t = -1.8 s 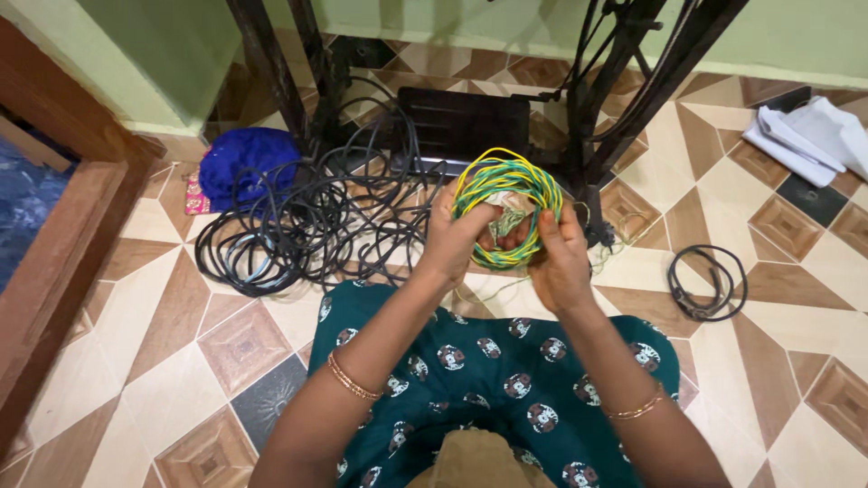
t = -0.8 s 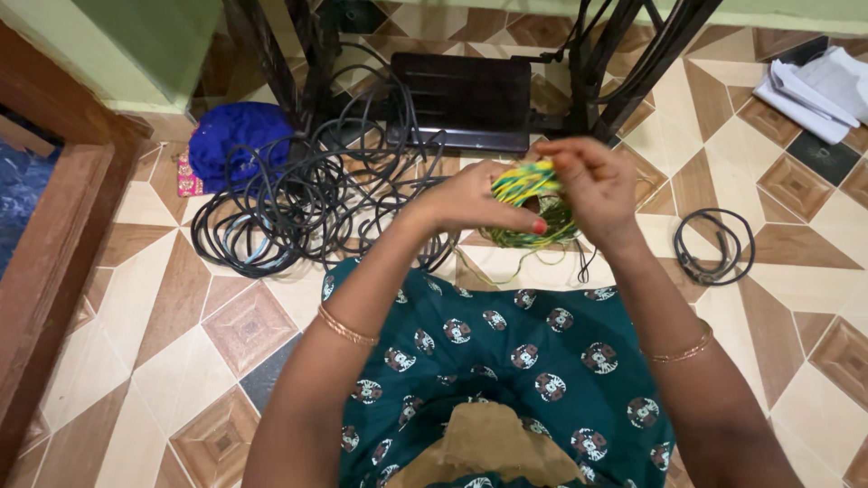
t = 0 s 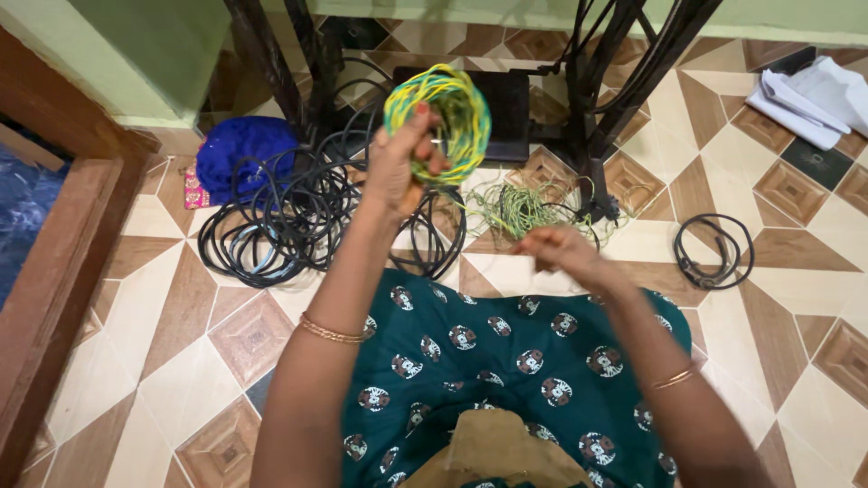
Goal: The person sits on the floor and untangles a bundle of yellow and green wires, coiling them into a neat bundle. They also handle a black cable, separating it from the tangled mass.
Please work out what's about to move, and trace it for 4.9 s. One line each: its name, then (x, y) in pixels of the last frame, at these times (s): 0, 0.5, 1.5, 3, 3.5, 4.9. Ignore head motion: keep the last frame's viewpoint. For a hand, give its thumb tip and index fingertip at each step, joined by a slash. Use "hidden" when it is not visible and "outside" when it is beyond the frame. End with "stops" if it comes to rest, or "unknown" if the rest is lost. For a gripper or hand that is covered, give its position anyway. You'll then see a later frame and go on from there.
yellow and green wire coil: (438, 122) (487, 192) (457, 174) (425, 146) (491, 205) (415, 137)
left hand: (420, 109)/(435, 124) (497, 193)/(488, 205) (405, 140)/(419, 161) (373, 124)/(390, 144) (489, 190)/(483, 208) (353, 111)/(374, 137)
right hand: (525, 245)/(517, 254) (595, 124)/(606, 140) (525, 255)/(532, 258) (478, 264)/(463, 274) (553, 152)/(575, 166) (574, 245)/(575, 234)

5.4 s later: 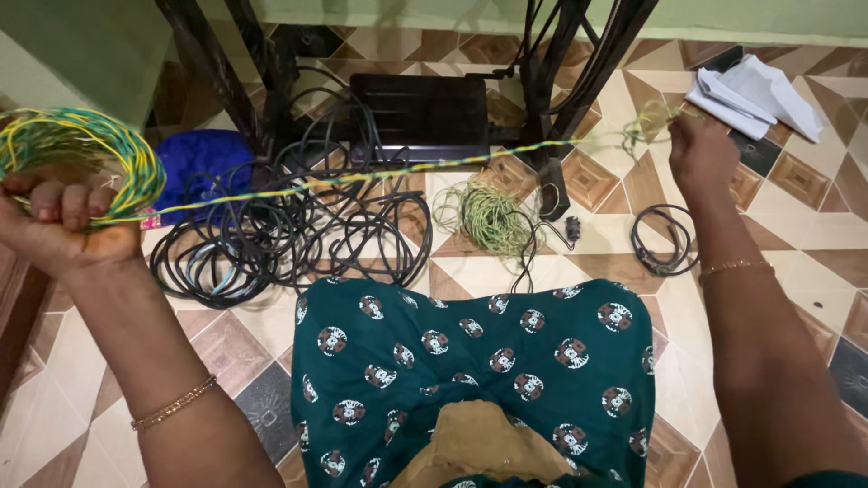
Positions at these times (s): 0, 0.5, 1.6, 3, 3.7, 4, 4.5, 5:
yellow and green wire coil: (81, 163) (371, 170) (480, 264) (437, 105) (253, 79) (106, 90) (373, 132) (492, 189)
left hand: outside/(25, 192) (313, 152)/(337, 174) (468, 225)/(478, 260) (407, 107)/(401, 89) (224, 70)/(210, 75) (100, 107)/(85, 119) (356, 135)/(358, 123) (501, 188)/(498, 141)
right hand: (670, 129)/(673, 128) (480, 221)/(470, 256) (482, 279)/(465, 226) (503, 227)/(496, 212) (513, 178)/(510, 183) (619, 156)/(628, 156) (557, 171)/(573, 131) (503, 151)/(495, 130)

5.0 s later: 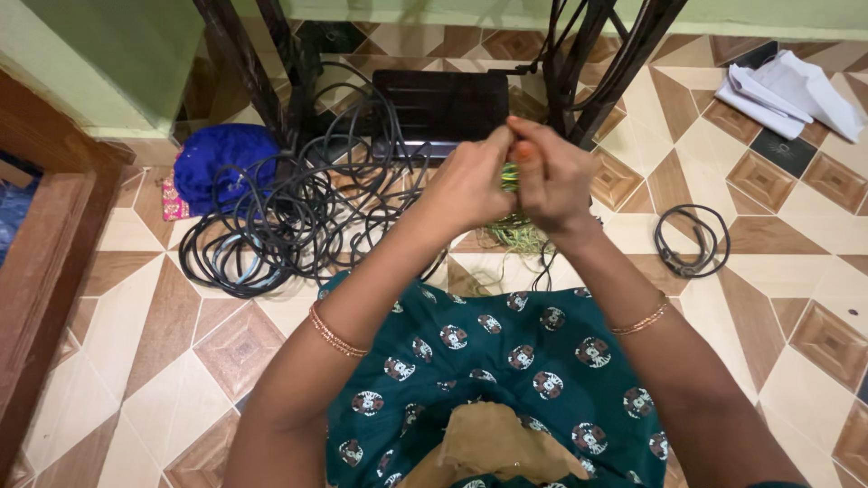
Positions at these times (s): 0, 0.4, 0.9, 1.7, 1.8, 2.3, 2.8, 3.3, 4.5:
yellow and green wire coil: (510, 182) (571, 164) (536, 191) (558, 181) (550, 177) (545, 188) (525, 174) (494, 171) (569, 206)
left hand: (519, 181)/(518, 132) (549, 225)/(540, 137) (513, 183)/(514, 158) (554, 204)/(550, 168) (545, 190)/(542, 160) (542, 185)/(540, 156) (509, 184)/(519, 162) (491, 181)/(482, 142) (526, 212)/(511, 169)
right hand: (522, 143)/(515, 121) (673, 119)/(629, 138) (610, 141)/(564, 139) (649, 151)/(612, 166) (629, 150)/(597, 157) (523, 173)/(544, 131) (591, 134)/(548, 157) (483, 200)/(483, 137) (576, 176)/(580, 179)

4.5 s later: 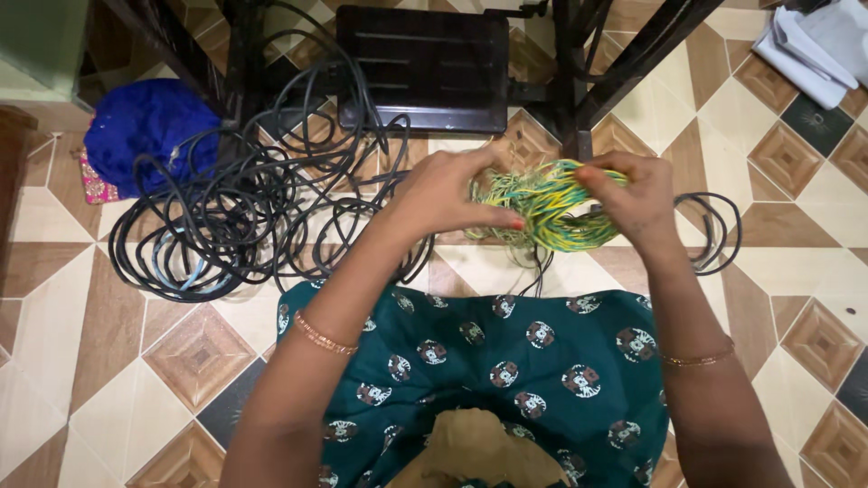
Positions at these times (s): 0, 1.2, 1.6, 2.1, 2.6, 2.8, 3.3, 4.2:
yellow and green wire coil: (570, 206) (617, 225) (598, 248) (723, 224) (740, 212) (668, 236) (577, 240) (541, 250)
left hand: (519, 228)/(504, 168) (482, 188)/(530, 181) (564, 233)/(578, 191) (356, 125)/(361, 121) (307, 162)/(304, 165) (338, 201)/(322, 181) (566, 291)/(549, 197) (530, 266)/(525, 206)
right hand: (582, 172)/(585, 171) (685, 181)/(621, 171) (670, 188)/(593, 196) (854, 191)/(797, 222) (857, 173)/(816, 213) (767, 188)/(746, 226) (672, 205)/(635, 222) (529, 264)/(534, 193)

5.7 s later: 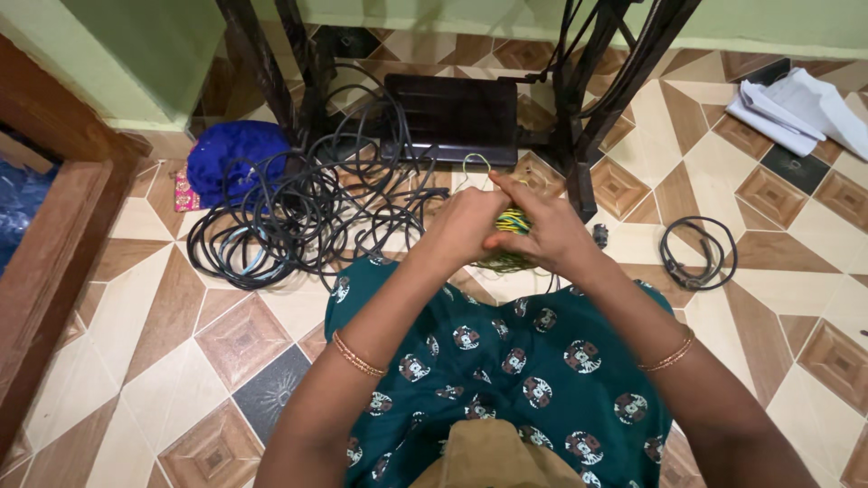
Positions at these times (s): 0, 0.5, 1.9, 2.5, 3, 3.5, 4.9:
yellow and green wire coil: (511, 230) (555, 202) (566, 207) (532, 213) (569, 237) (579, 235) (499, 161)
left hand: (505, 237)/(501, 212) (559, 229)/(551, 186) (562, 259)/(560, 184) (536, 227)/(534, 204) (535, 256)/(556, 194) (512, 205)/(507, 204) (471, 176)/(471, 172)
right hand: (486, 247)/(495, 176) (566, 186)/(568, 172) (627, 157)/(601, 187) (544, 196)/(536, 148) (561, 264)/(552, 166) (579, 245)/(570, 195) (635, 182)/(605, 197)

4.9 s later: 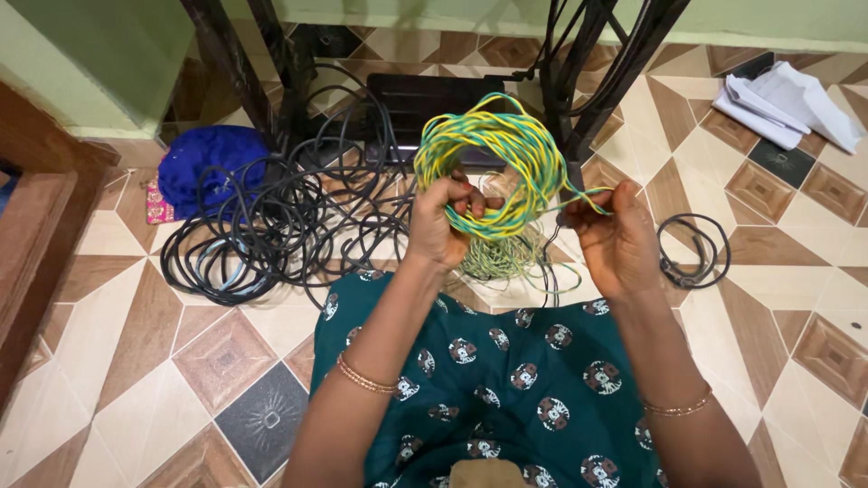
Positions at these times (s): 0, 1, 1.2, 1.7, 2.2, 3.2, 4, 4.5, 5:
yellow and green wire coil: (491, 169) (515, 225) (502, 209) (526, 210) (623, 176) (680, 190) (622, 199) (631, 194) (644, 195)
left hand: (463, 186)/(462, 182) (481, 238)/(490, 232) (477, 226)/(477, 233) (503, 214)/(512, 207) (532, 198)/(544, 158) (387, 141)/(393, 155) (432, 175)/(427, 171) (563, 217)/(557, 199) (460, 161)/(465, 152)
right hand: (632, 188)/(601, 204) (636, 176)/(619, 182) (575, 212)/(571, 185) (540, 235)/(568, 143) (648, 173)/(647, 155) (694, 189)/(685, 175) (637, 190)/(628, 182) (647, 185)/(637, 174) (659, 197)/(653, 180)

